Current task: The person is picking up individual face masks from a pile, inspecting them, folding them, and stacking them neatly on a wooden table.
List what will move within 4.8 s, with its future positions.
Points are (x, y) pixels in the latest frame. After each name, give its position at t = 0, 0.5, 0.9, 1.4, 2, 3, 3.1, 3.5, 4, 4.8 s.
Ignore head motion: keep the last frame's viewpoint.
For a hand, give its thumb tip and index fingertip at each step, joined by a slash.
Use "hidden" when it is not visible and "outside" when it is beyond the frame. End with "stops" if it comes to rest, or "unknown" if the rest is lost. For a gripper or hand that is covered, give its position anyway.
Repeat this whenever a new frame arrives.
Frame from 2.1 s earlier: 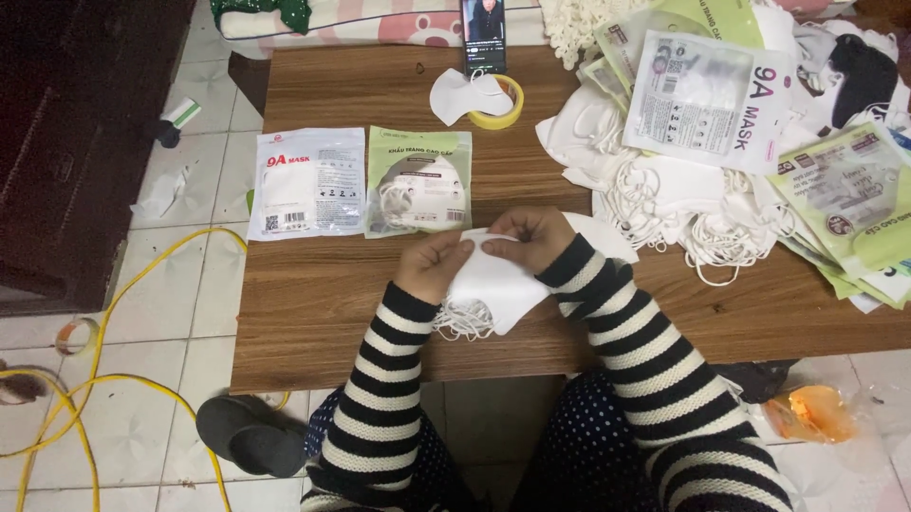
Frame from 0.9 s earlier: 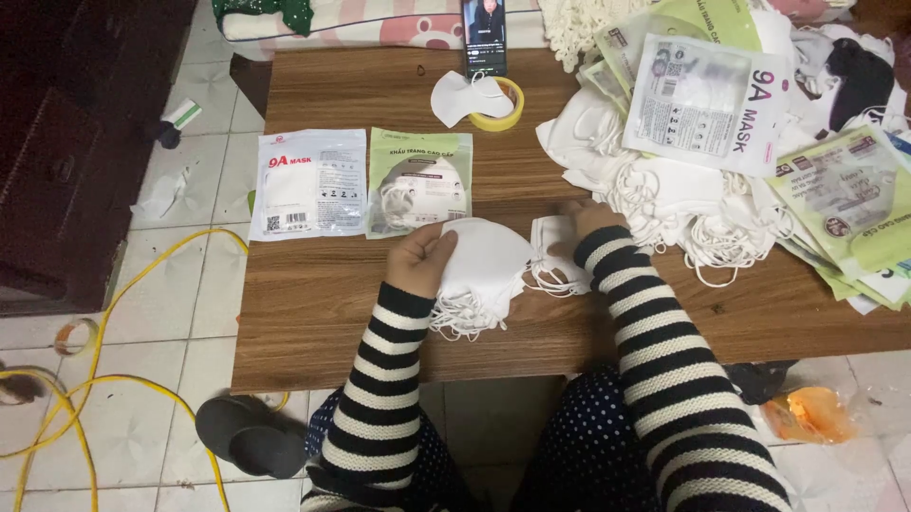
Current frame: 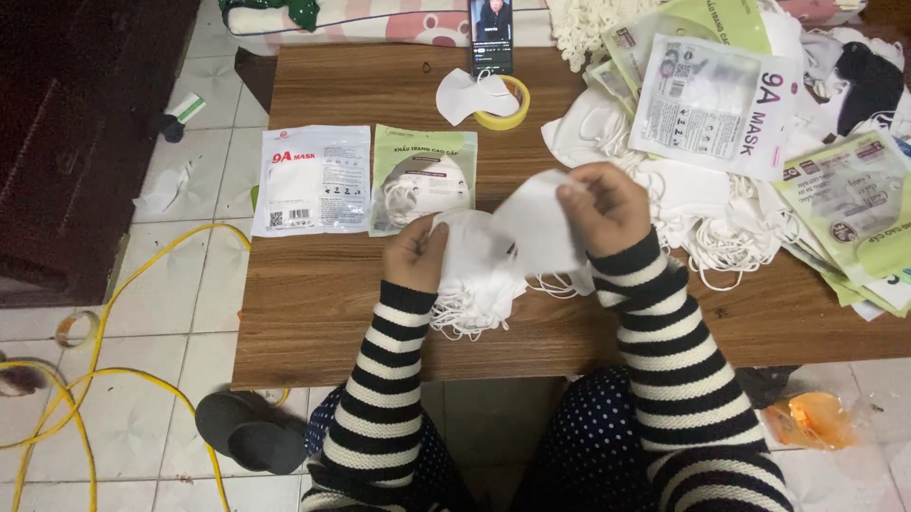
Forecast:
white face mask: (541, 225) (503, 273) (497, 272) (488, 254) (486, 253) (480, 252) (479, 252) hidden hidden hidden
white face mask: hidden (607, 241) (607, 241) (607, 241) (562, 250) (577, 180) (567, 197) (495, 268) (488, 266) (501, 264)
left hand: (440, 226)/(446, 217) (462, 236)/(469, 228) (471, 237)/(476, 228) (450, 228)/(454, 218) (450, 230)/(452, 220) (446, 227)/(450, 218) (447, 226)/(451, 217) (459, 233)/(464, 224) (463, 236)/(471, 226) (472, 245)/(477, 230)
right hand: (557, 187)/(562, 179) (498, 241)/(499, 231) (493, 243)/(495, 235) (544, 218)/(549, 208) (581, 250)/(570, 214) (627, 151)/(627, 150) (612, 159)/(619, 151) (499, 239)/(502, 229) (492, 237)/(495, 227) (528, 214)/(533, 207)

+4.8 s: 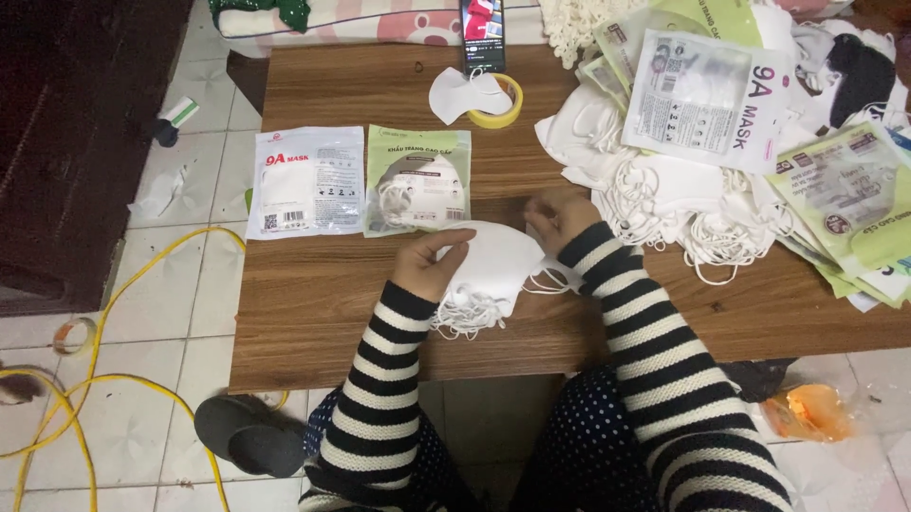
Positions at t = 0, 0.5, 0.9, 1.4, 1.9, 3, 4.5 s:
stack of white face masks: (477, 284) (477, 285) (472, 284) (469, 281) (460, 297) (469, 274) (454, 282)
white face mask: (494, 262) (493, 262) (487, 260) (472, 255) hidden hidden hidden
white face mask: (567, 267) (556, 251) (555, 238) (545, 235) (501, 277) (546, 174) (387, 205)
left hand: (466, 243)/(471, 229) (465, 242)/(470, 230) (463, 240)/(465, 230) (457, 234)/(459, 226) (471, 239)/(469, 236) (437, 229)/(430, 220) (340, 210)/(337, 196)
right hand: (522, 212)/(527, 205) (551, 246)/(559, 213) (561, 207)/(562, 201) (557, 189)/(560, 176) (492, 245)/(487, 220) (597, 160)/(592, 157) (451, 282)/(470, 228)

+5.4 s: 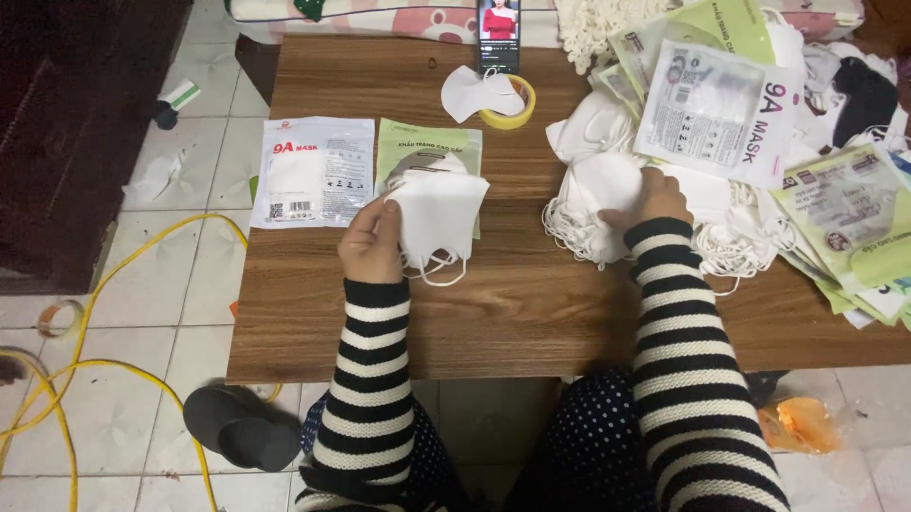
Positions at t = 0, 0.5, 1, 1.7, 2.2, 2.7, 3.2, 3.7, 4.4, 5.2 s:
stack of white face masks: (595, 205) (612, 199) stops
white face mask: (437, 215) (449, 222) (452, 225) (454, 227) (453, 231) hidden hidden hidden hidden hidden
white face mask: hidden hidden (625, 188) (602, 200) (525, 231) (482, 249) (488, 245) (499, 248) (486, 238) hidden
white face mask: hidden hidden hidden hidden hidden hidden hidden hidden (593, 193) (506, 237)
left hand: (389, 205)/(390, 192) (403, 206)/(405, 193) (403, 208)/(405, 198) (408, 208)/(410, 198) (418, 211)/(420, 199) (434, 217)/(440, 206) (429, 214)/(437, 198) (465, 235)/(477, 220) (452, 230)/(466, 216) (461, 220)/(460, 216)
right hand: (604, 211)/(644, 174) (618, 188)/(670, 160) (651, 184)/(720, 132) (646, 190)/(657, 181) (552, 197)/(554, 189) (513, 212)/(515, 209) (516, 208)/(517, 207) (520, 207)/(523, 205) (589, 215)/(631, 171) (531, 212)/(534, 199)

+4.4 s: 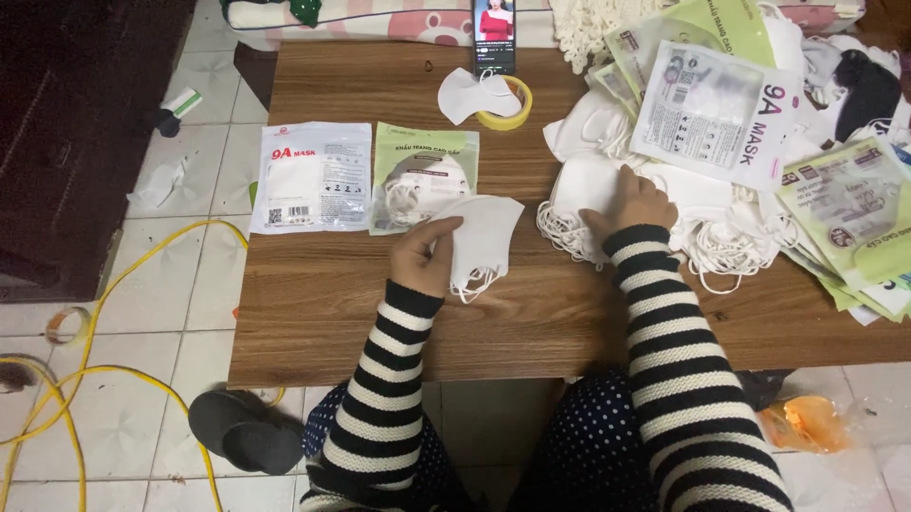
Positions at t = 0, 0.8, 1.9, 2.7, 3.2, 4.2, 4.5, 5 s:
white face mask: (589, 191) (501, 237) (480, 252) stops
right hand: (586, 213)/(627, 168) (526, 212)/(528, 198) (584, 212)/(621, 165) (610, 186)/(614, 168) (617, 196)/(620, 178) (611, 202)/(614, 200) (616, 203)/(618, 199) (612, 203)/(614, 186)

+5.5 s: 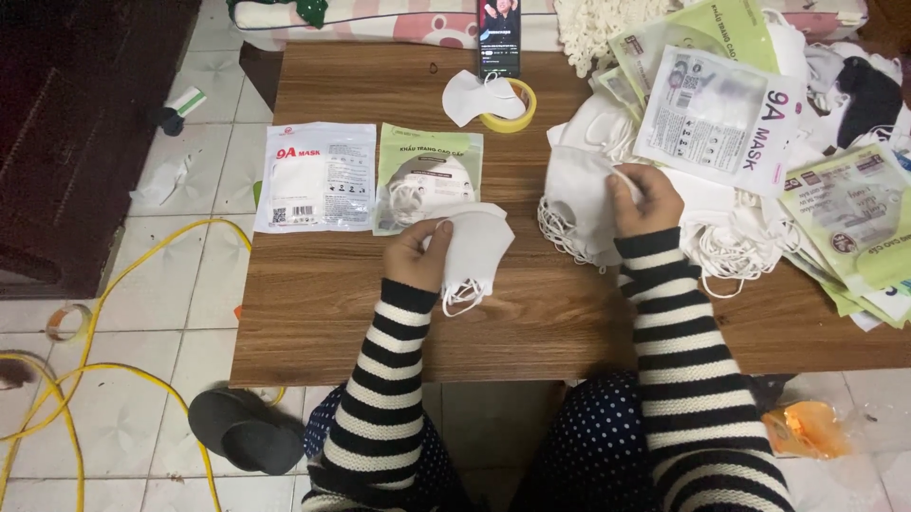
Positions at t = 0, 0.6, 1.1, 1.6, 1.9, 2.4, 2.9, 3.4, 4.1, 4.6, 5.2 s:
white face mask: (582, 192) (501, 250) (495, 254) (491, 272) (492, 282) (523, 276) (566, 251) (550, 207) (494, 259) (493, 257) (489, 248)
small stack of white face masks: (471, 250) (473, 261) (481, 261) (478, 250) (476, 238) (466, 243) (472, 246) (457, 239) (478, 260) (484, 257) (480, 246)
left hand: (447, 226)/(448, 225) (454, 225)/(460, 223) (454, 225)/(463, 220) (451, 227)/(459, 227) (443, 224)/(453, 224) (429, 219)/(439, 220) (429, 218)/(438, 218) (423, 215)/(430, 215) (447, 221)/(456, 223) (458, 220)/(452, 195) (463, 241)/(477, 227)
right hand: (613, 174)/(617, 170) (529, 218)/(532, 209) (517, 222)/(518, 212) (498, 240)/(497, 223) (502, 239)/(504, 228) (535, 199)/(534, 210) (569, 227)/(597, 210) (575, 199)/(584, 193) (511, 240)/(519, 232) (504, 234)/(510, 226) (565, 202)/(567, 190)

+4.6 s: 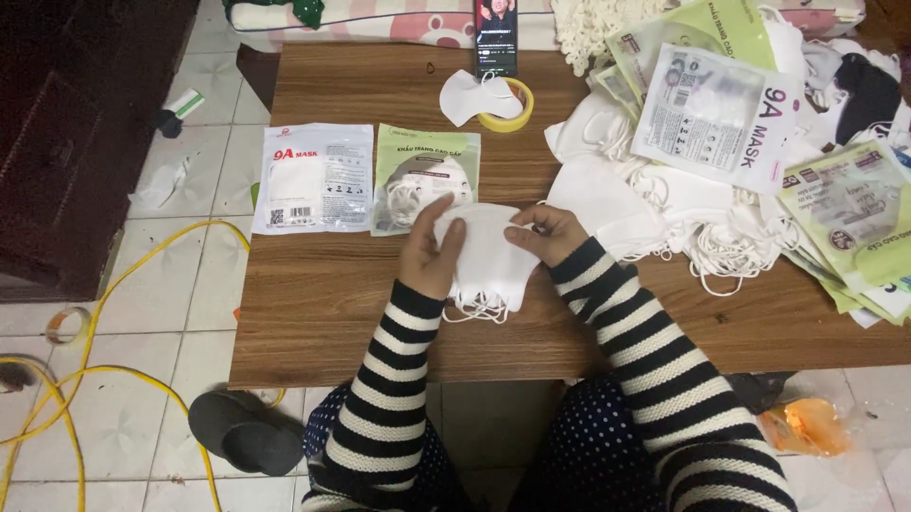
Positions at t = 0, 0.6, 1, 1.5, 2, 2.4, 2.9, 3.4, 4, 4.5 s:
white face mask: hidden hidden (586, 193) (569, 199) (517, 246) (496, 262) (488, 248) (520, 234) (492, 260) (490, 254)
small stack of white face masks: (483, 257) (478, 247) (483, 250) (470, 245) (457, 249) (480, 266) (477, 266) (458, 244) (482, 257) (480, 251)
left hand: (456, 220)/(450, 196) (462, 242)/(475, 227) (467, 238)/(477, 224) (458, 233)/(458, 218) (450, 226)/(450, 217) (452, 231)/(463, 230) (452, 228)/(464, 222) (438, 220)/(446, 217) (465, 230)/(466, 227) (458, 227)/(460, 225)
right hand: (502, 234)/(508, 225) (563, 201)/(565, 190) (583, 221)/(622, 175) (593, 188)/(596, 180) (531, 222)/(533, 195) (504, 231)/(502, 209) (520, 212)/(518, 203) (548, 200)/(549, 191) (514, 224)/(512, 219) (592, 215)/(626, 172)

